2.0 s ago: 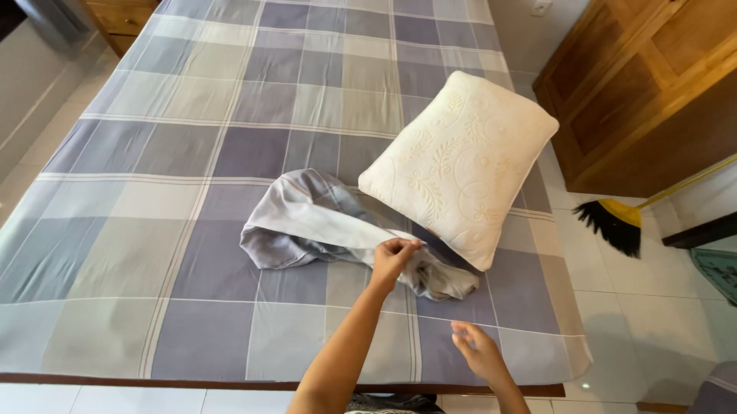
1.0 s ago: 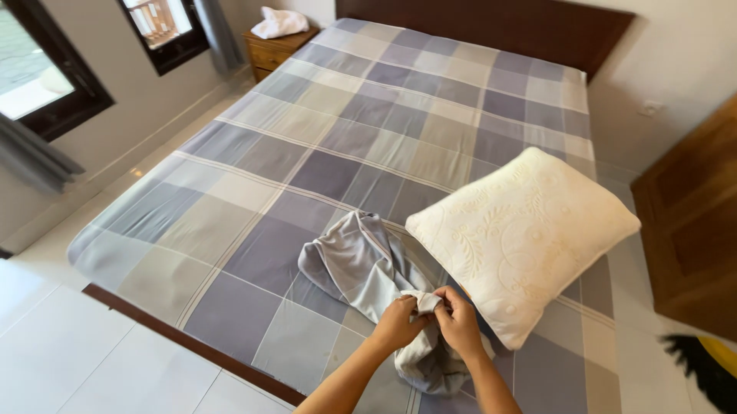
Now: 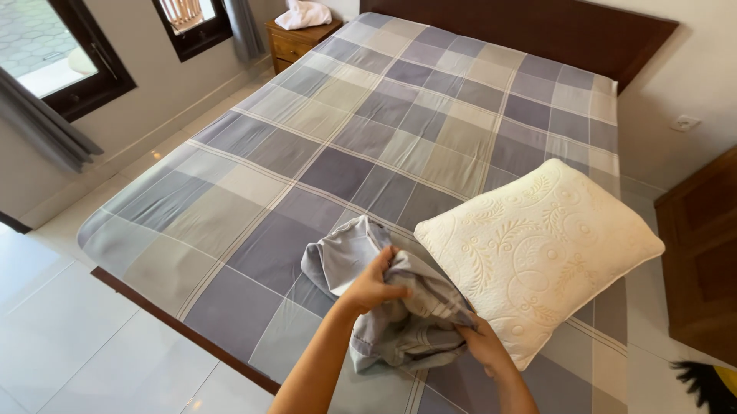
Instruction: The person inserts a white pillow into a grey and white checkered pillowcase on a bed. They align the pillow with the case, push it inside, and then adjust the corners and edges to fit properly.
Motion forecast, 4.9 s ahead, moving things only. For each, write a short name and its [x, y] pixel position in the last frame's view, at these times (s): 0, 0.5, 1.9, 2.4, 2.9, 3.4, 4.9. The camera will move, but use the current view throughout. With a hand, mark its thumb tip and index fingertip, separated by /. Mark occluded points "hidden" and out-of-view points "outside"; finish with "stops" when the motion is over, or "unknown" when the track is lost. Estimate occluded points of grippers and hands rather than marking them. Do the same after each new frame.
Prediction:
grey checkered pillowcase: [391, 301] [424, 323] outside outside outside [572, 308] [456, 139]
left hand: [407, 288]/[406, 257] [397, 307]/[403, 285] outside [534, 377]/[557, 386] [556, 339]/[559, 341] [489, 199]/[495, 200] [346, 88]/[349, 74]
right hand: [457, 325]/[448, 316] [511, 319]/[495, 306] outside outside outside outside [608, 178]/[607, 162]

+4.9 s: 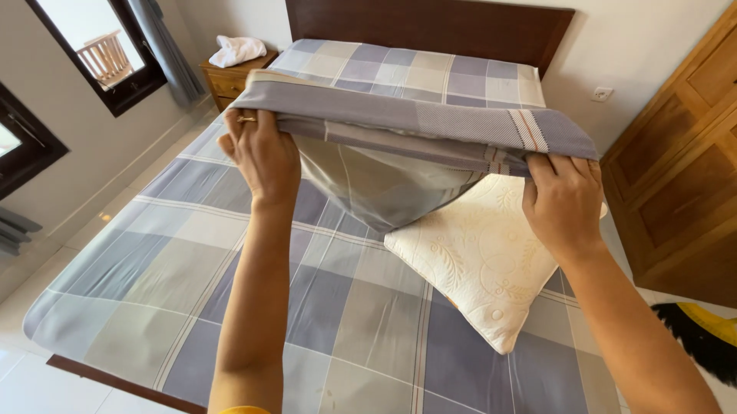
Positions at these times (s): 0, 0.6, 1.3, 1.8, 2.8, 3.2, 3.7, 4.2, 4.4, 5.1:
white quilted pillow: [495, 247] [495, 247] [495, 247] [508, 253] [502, 362] [493, 358] [490, 342] [423, 375] [405, 389] [433, 394]
grey checkered pillowcase: [397, 155] [390, 216] [369, 253] [364, 267] [352, 262] [352, 262] [359, 259] [369, 251] [370, 239] [370, 227]
left hand: [279, 126]/[279, 113] [292, 162]/[291, 140] [302, 336]/[296, 324] [322, 348]/[313, 334] [394, 339]/[383, 324] [389, 373]/[383, 357] [367, 371]/[380, 358] [352, 294]/[352, 288] [376, 260]/[366, 264] [373, 277]/[386, 273]
right hand: [534, 172]/[530, 158] [509, 159]/[504, 155] [430, 324]/[433, 321] [508, 321]/[516, 342] outside [544, 304]/[553, 299] [535, 274]/[531, 288] [468, 325]/[474, 313] [421, 362]/[429, 338] [423, 335]/[419, 318]

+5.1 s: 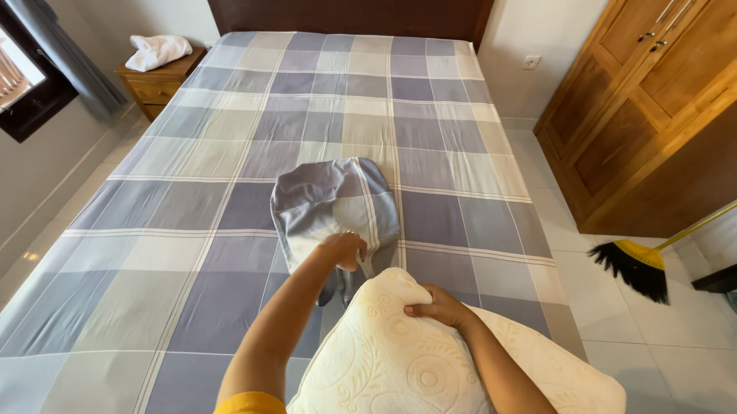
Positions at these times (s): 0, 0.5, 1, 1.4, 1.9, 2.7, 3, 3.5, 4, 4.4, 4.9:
white quilted pillow: [426, 366] [438, 358] [441, 356] [445, 366] [442, 355] [492, 348] [512, 342] [518, 336] [511, 328] [522, 332] [525, 341]
grey checkered pillowcase: [336, 216] [351, 200] [348, 206] [350, 218] [360, 219] [398, 234] [389, 238] [387, 236] [377, 228] [382, 230] [389, 250]
left hand: [348, 266]/[361, 260] [361, 166]/[360, 165] [395, 214]/[391, 216] [427, 261]/[424, 261] [366, 266]/[378, 253] [375, 295]/[387, 278] [360, 316]/[364, 304] [382, 303]/[384, 284] [393, 275]/[387, 260] [414, 289]/[417, 276] [403, 329]/[395, 308]
right hand: [406, 312]/[400, 297] [412, 308]/[404, 296] [412, 301]/[407, 286] [412, 293]/[412, 281] [427, 279]/[433, 271] [519, 259]/[523, 256] [384, 347]/[384, 311] [436, 297]/[436, 290] [418, 289]/[405, 271] [418, 293]/[410, 276] [428, 315]/[421, 306]

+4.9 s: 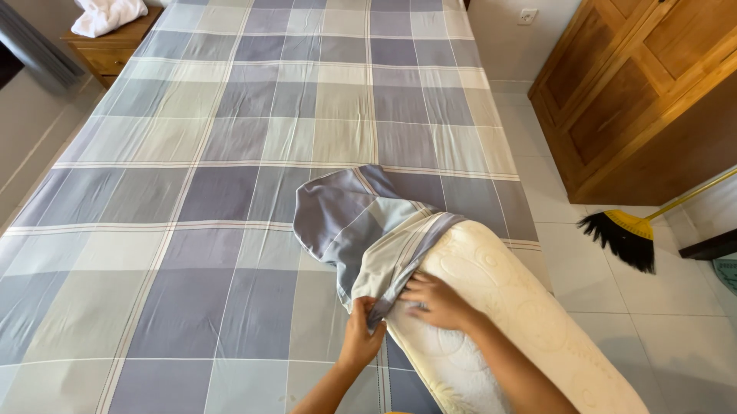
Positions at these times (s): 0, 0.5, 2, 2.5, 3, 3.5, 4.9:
white quilted pillow: [507, 334] [483, 329] [402, 279] [405, 256] [392, 247] [359, 241] [369, 250]
grey checkered pillowcase: [368, 236] [363, 230] [377, 170] [381, 164] [380, 155] [356, 167] [367, 175]
left hand: [382, 321]/[373, 300] [389, 326]/[364, 316] [377, 219]/[360, 201] [397, 193]/[403, 179] [416, 176]/[427, 167] [406, 207]/[424, 191] [331, 182]/[336, 167]
right hand: [408, 306]/[401, 295] [544, 308]/[552, 329] [439, 271]/[452, 260] [459, 215]/[480, 222] [432, 208]/[438, 205] [380, 225]/[392, 215] [417, 196]/[423, 197]

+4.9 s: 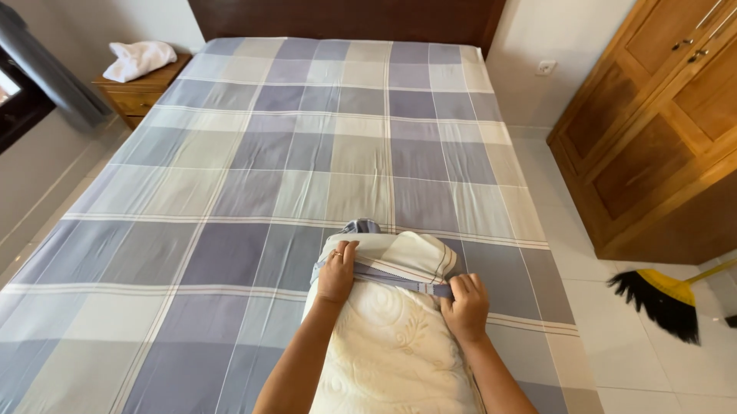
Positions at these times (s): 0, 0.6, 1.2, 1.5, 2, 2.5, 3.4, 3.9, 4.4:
white quilted pillow: [386, 345] [396, 330] [403, 363] [424, 367] outside outside [441, 411] [439, 374] [381, 391]
grey checkered pillowcase: [388, 255] [397, 256] [409, 276] [448, 268] [475, 317] [484, 373] [504, 329] [518, 232] [474, 291]
left hand: [347, 258]/[354, 242] [327, 290]/[330, 271] [331, 332]/[329, 303] [349, 291]/[352, 264] [443, 363]/[429, 333] [419, 350]/[411, 333] [399, 343]/[380, 312] [510, 374]/[514, 308] [390, 354]/[380, 315]
right hand: [443, 285]/[450, 287] [468, 289]/[473, 272] [480, 360]/[488, 335] [532, 349]/[551, 327] [528, 374]/[526, 363] outside outside [507, 399]/[513, 382] outside/[473, 404]

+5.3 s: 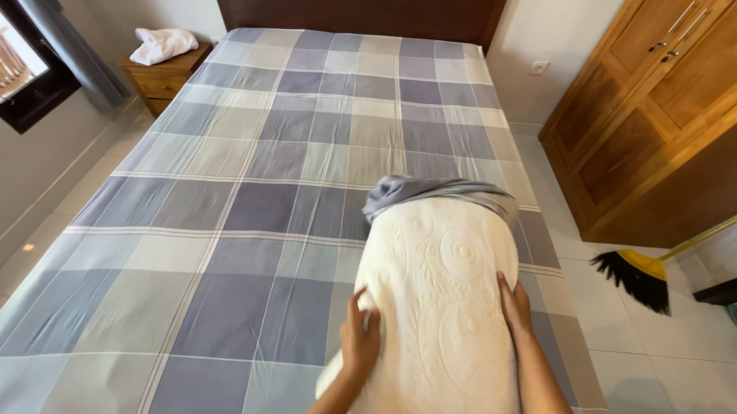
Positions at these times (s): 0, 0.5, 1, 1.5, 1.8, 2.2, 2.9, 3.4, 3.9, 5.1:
white quilted pillow: [435, 310] [433, 309] [431, 295] [426, 285] [429, 281] [424, 301] [451, 304] [510, 321] [488, 329] [594, 408]
grey checkered pillowcase: [438, 193] [409, 218] [414, 217] [413, 209] [412, 201] [424, 231] [472, 222] [549, 251] [537, 272] [697, 384]
left hand: [373, 312]/[361, 288] [387, 300]/[371, 273] [409, 239]/[401, 204] [371, 194]/[373, 178] [430, 236]/[430, 201] [392, 243]/[401, 225] [393, 237]/[382, 204] [449, 277]/[467, 248] [461, 268]/[472, 246] [620, 322]/[669, 298]
right hand: [500, 273]/[502, 274] [465, 293]/[484, 276] [451, 266]/[467, 249] [455, 225]/[456, 224] [455, 233]/[459, 237] [435, 290]/[441, 289] [519, 275]/[519, 277] [673, 302]/[688, 295] [558, 348]/[585, 336] outside

